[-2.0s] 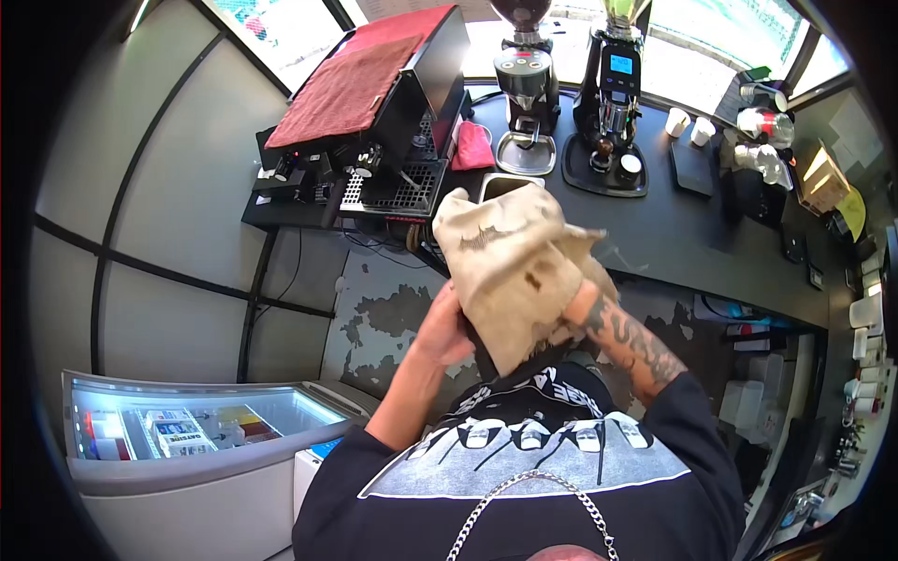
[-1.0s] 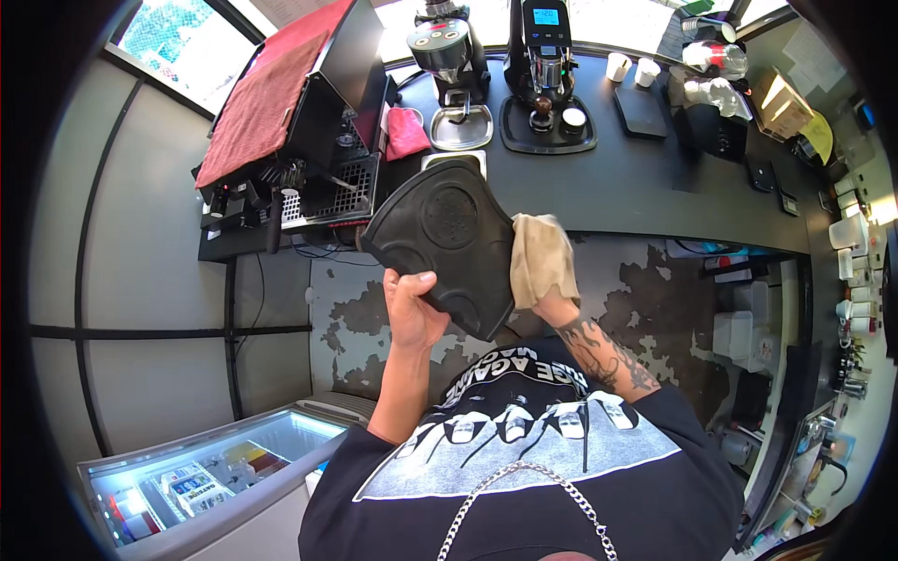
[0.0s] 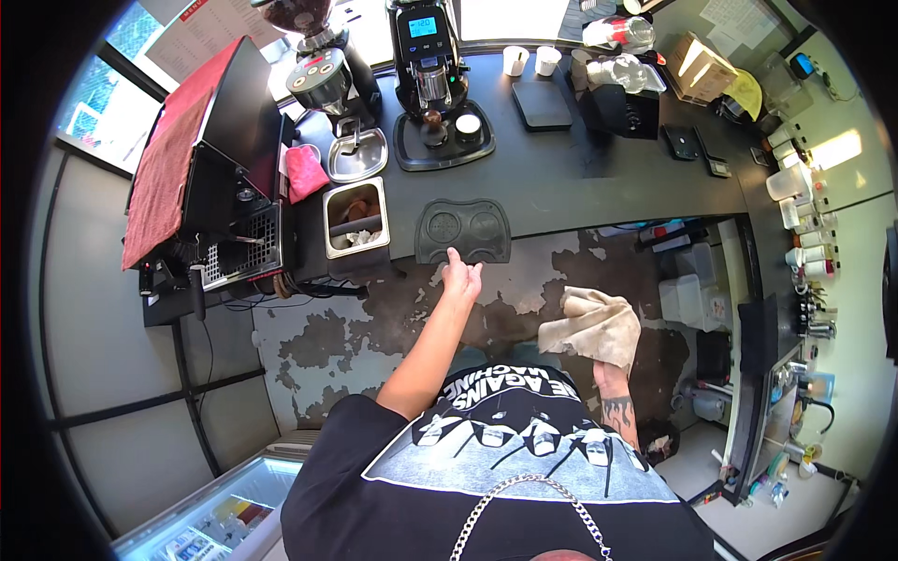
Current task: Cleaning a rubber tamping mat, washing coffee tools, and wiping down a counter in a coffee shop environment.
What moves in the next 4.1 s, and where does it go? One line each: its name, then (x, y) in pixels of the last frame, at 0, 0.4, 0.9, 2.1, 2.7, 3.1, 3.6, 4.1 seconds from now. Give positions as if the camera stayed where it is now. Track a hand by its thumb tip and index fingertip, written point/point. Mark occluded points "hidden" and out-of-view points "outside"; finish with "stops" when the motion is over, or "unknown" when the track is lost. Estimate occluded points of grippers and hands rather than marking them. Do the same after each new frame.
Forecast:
stained beige cloth: (595, 327) (666, 312) (707, 279) (784, 299) (821, 321) (833, 332) (792, 317) (790, 322)
black rubber tamping mat: (463, 231) (439, 219) (426, 221) hidden hidden hidden hidden hidden
left hand: (447, 245)/(453, 256) (429, 230)/(439, 237) (424, 240)/(436, 243) (750, 252)/(743, 293) (822, 269)/(817, 269) (830, 318)/(827, 323) (757, 321)/(768, 300) (756, 322)/(765, 299)
right hand: (608, 318)/(605, 302) (660, 298)/(652, 284) (706, 261)/(693, 252) (769, 312)/(769, 302) (798, 376)/(798, 356) (814, 338)/(812, 335) (774, 315)/(782, 312) (777, 330)/(779, 323)

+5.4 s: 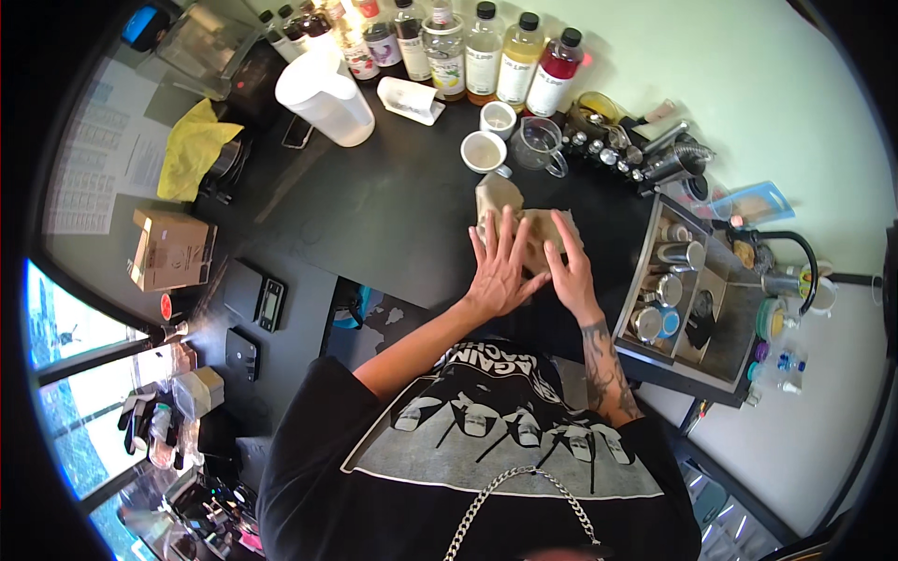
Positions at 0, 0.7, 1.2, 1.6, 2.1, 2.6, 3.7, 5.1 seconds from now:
stained beige cloth: (522, 229) (573, 257) (407, 212) (306, 190) (311, 195) stops
dark navy towel: (537, 324) (537, 324) (537, 324) (537, 324) (537, 324) (537, 324) (651, 422) (709, 384)
left hand: (546, 277)/(523, 222) (558, 297)/(583, 276) (440, 244)/(435, 221) (330, 194)/(307, 178) (501, 293)/(496, 248) (503, 316)/(480, 286) (623, 406)/(632, 400) (687, 365)/(687, 346)
right hand: (552, 244)/(554, 219) (555, 325)/(568, 306) (560, 320)/(572, 301) (567, 304)/(578, 284) (558, 343)/(583, 307) (583, 296)/(589, 267) (694, 435)/(698, 427) (712, 335)/(718, 321)

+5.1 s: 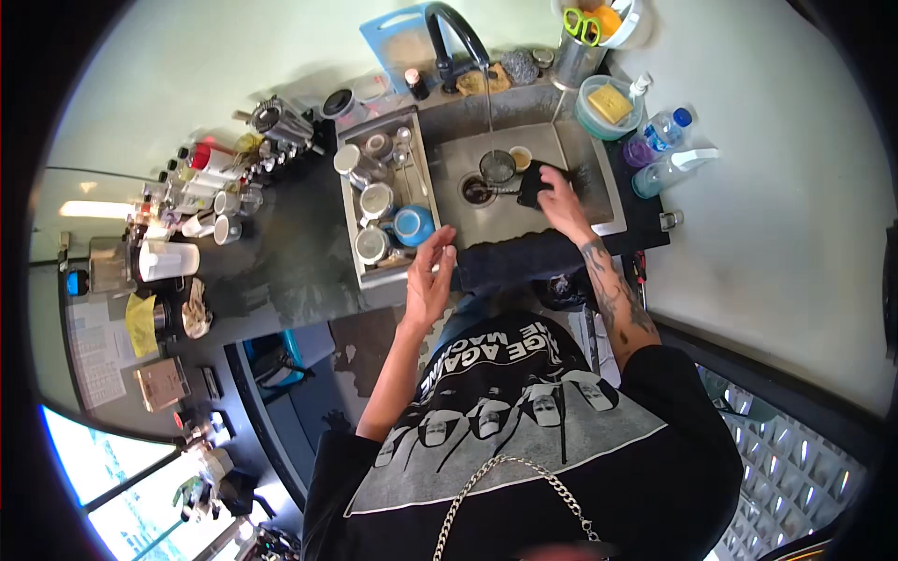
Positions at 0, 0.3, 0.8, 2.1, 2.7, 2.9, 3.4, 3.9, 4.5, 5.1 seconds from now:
clear glass cup with dark base: (497, 168) (497, 168) (498, 174) (516, 193) (526, 180) (526, 183) (521, 173) (528, 185) (511, 182) (516, 182)
yellow sponge: (609, 102) (609, 102) (601, 102) (606, 94) (528, 178) (529, 184) (525, 173) (528, 189) (522, 171) (517, 172)
left hand: (449, 251)/(445, 230) (457, 233)/(461, 221) (512, 193)/(484, 155) (499, 170)/(513, 191) (546, 206)/(521, 154) (536, 209)/(519, 158) (536, 198)/(509, 153) (548, 209)/(518, 164) (534, 195)/(522, 188) (538, 210)/(503, 161)
right hand: (541, 187)/(543, 167) (572, 149)/(576, 141) (596, 116)/(606, 98) (603, 100)/(610, 92) (537, 185)/(531, 184) (520, 184)/(517, 189) (536, 177)/(523, 174) (531, 198)/(521, 203) (528, 184)/(518, 161) (529, 198)/(519, 191)

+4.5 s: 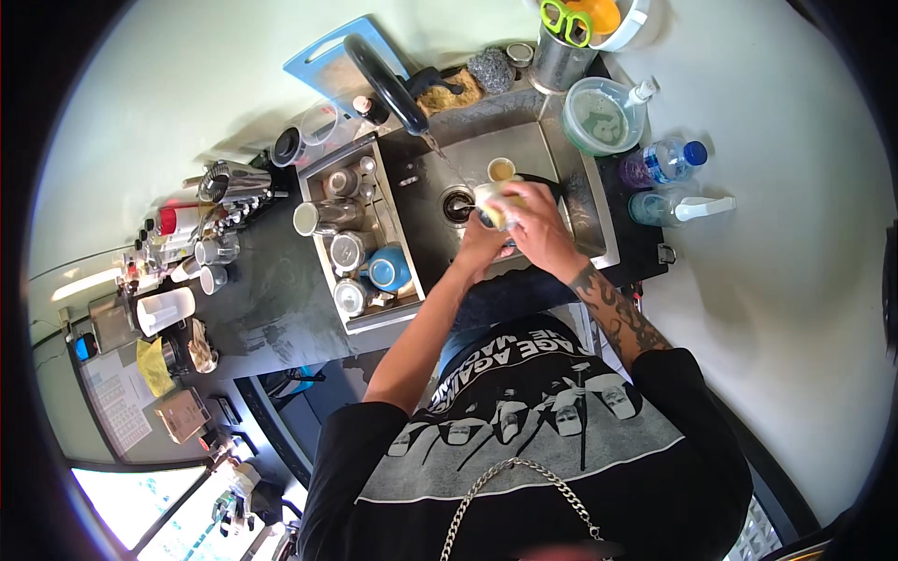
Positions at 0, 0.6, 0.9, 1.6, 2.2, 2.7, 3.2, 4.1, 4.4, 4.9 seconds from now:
clear glass cup with dark base: (491, 209) (495, 216) (488, 204) (461, 179) (466, 184) (470, 206) (477, 176) (481, 202) (448, 179) (490, 168)
yellow sponge: (500, 209) (495, 209) (494, 218) (603, 131) (604, 117) stops
left hand: (517, 223)/(505, 210) (521, 244)/(480, 188) (473, 202)/(514, 205) (494, 189)/(442, 173) (456, 170)/(473, 173) (450, 175)/(474, 180) (465, 167)/(456, 149) (446, 192)/(455, 183) (426, 185)/(418, 168) (464, 176)/(465, 161)
right hand: (507, 220)/(495, 197) (510, 237)/(498, 229) (508, 241)/(496, 217) (585, 151)/(596, 131) (466, 202)/(464, 165) (452, 181)/(460, 165) (481, 151)/(454, 163) (476, 221)/(479, 178) (448, 207)/(450, 157) (491, 200)/(485, 141)

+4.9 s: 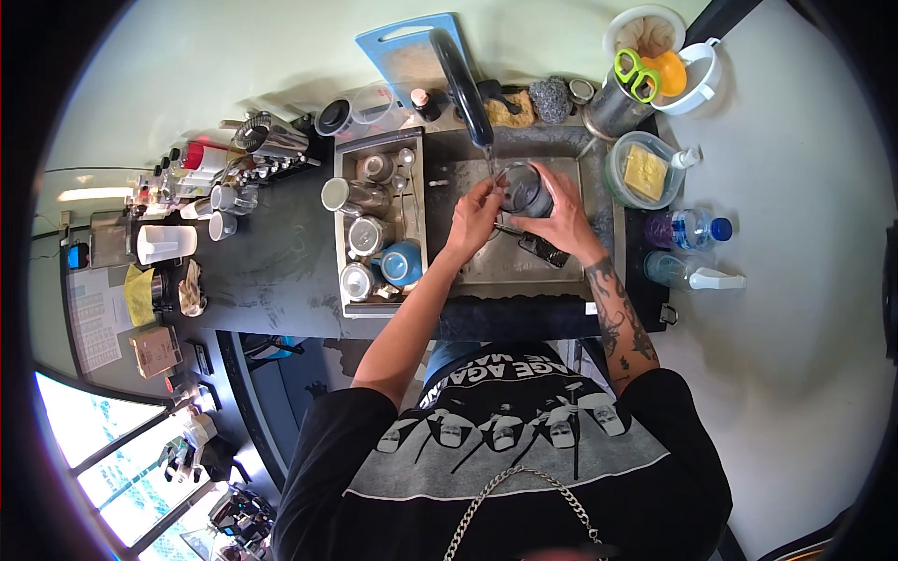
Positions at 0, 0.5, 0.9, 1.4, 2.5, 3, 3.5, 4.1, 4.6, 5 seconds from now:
clear glass cup with dark base: (525, 192) (489, 196) (500, 194) (505, 183) (495, 202) (504, 195) (516, 202) (492, 193) (504, 195) (500, 195)
left hand: (498, 193)/(502, 179) (486, 200)/(472, 175) (511, 218)/(490, 167) (524, 209)/(498, 165) (480, 187)/(477, 154) (479, 172)/(488, 165) (503, 198)/(492, 195) (539, 214)/(489, 217) (540, 221)/(512, 216) (464, 178)/(487, 187)
right hand: (518, 223)/(528, 166) (516, 181)/(488, 180) (540, 187)/(494, 177) (514, 186)/(496, 208) (506, 168)/(478, 182) (522, 184)/(494, 183) (512, 228)/(529, 172) (485, 221)/(507, 172) (493, 228)/(521, 179) (484, 215)/(515, 176)

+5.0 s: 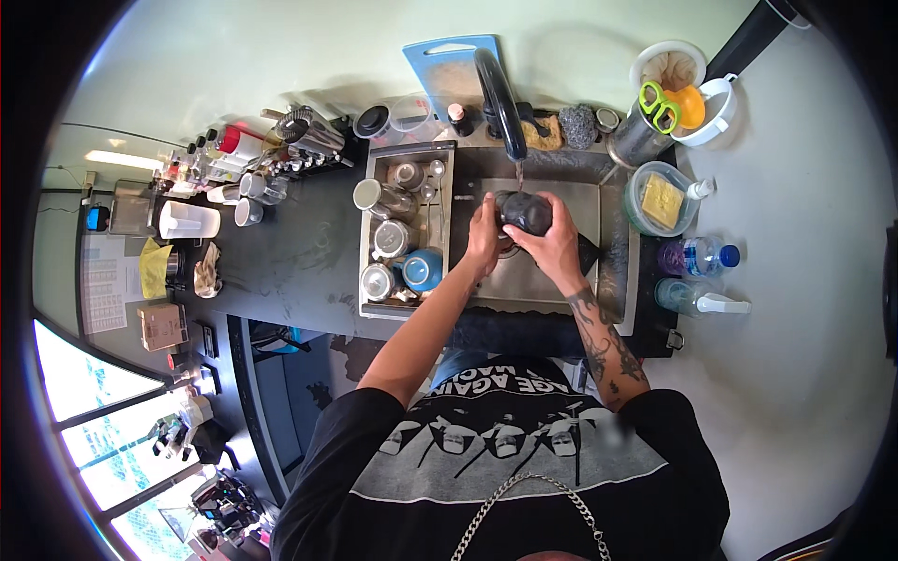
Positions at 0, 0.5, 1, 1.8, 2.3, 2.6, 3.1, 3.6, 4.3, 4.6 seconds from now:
clear glass cup with dark base: (523, 213) (522, 216) (536, 215) (522, 207) (526, 229) (535, 221) (524, 213) (537, 214) (539, 263) (548, 264)
left hand: (490, 194)/(511, 204) (523, 198)/(517, 187) (548, 239)/(522, 197) (531, 227)/(526, 209) (520, 205)/(517, 193) (513, 186)/(540, 186) (509, 212)/(507, 190) (513, 208)/(507, 205) (483, 217)/(469, 217) (448, 201)/(444, 199)
right hand: (507, 230)/(539, 196) (508, 243)/(543, 200) (534, 239)/(553, 189) (519, 231)/(536, 182) (536, 252)/(532, 200) (529, 251)/(553, 197) (516, 226)/(528, 215) (527, 245)/(556, 194) (538, 276)/(556, 239) (545, 284)/(567, 248)

